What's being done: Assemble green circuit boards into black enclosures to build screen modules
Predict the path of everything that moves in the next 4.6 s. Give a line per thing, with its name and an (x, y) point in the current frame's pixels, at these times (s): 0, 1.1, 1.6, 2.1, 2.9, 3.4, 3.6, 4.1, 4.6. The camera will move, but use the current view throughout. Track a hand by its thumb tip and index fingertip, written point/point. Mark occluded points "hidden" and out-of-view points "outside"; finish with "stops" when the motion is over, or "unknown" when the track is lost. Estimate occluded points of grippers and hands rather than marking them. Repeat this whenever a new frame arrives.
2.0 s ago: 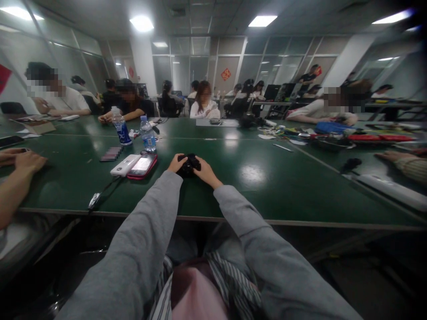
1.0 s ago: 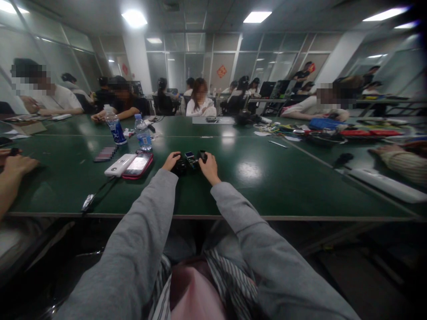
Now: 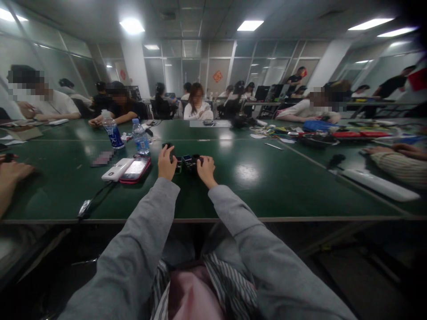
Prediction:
left hand: (173, 157)/(174, 146) (186, 171)/(185, 164) (187, 171)/(187, 164) (186, 171)/(186, 163) (187, 170)/(186, 163) (187, 170)/(186, 164) (187, 170)/(186, 164) (187, 168)/(186, 164) (180, 161)/(182, 160)
right hand: (199, 161)/(201, 157) (192, 166)/(190, 160) (196, 163)/(196, 160) (195, 163)/(195, 160) (193, 164)/(195, 160) (193, 164)/(195, 161) (193, 164)/(194, 160) (193, 163)/(194, 163) (201, 159)/(198, 158)

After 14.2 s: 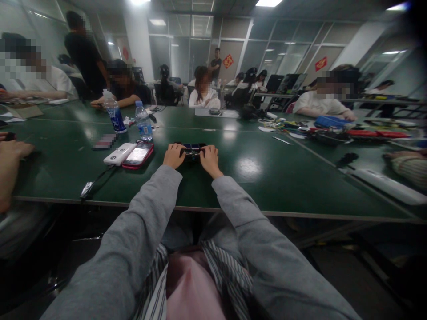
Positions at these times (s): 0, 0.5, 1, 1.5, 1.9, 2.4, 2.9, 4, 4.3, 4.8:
right hand: (202, 152)/(202, 150) (202, 152)/(202, 150) (198, 153)/(201, 149) (192, 156)/(199, 149) stops

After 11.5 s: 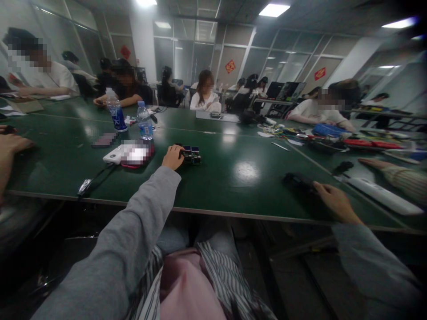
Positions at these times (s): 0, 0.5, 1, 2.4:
black enclosure: (302, 188) (315, 189) (339, 193) (339, 193)
green circuit board with screens: (196, 155) (196, 155) (196, 155) (212, 157)

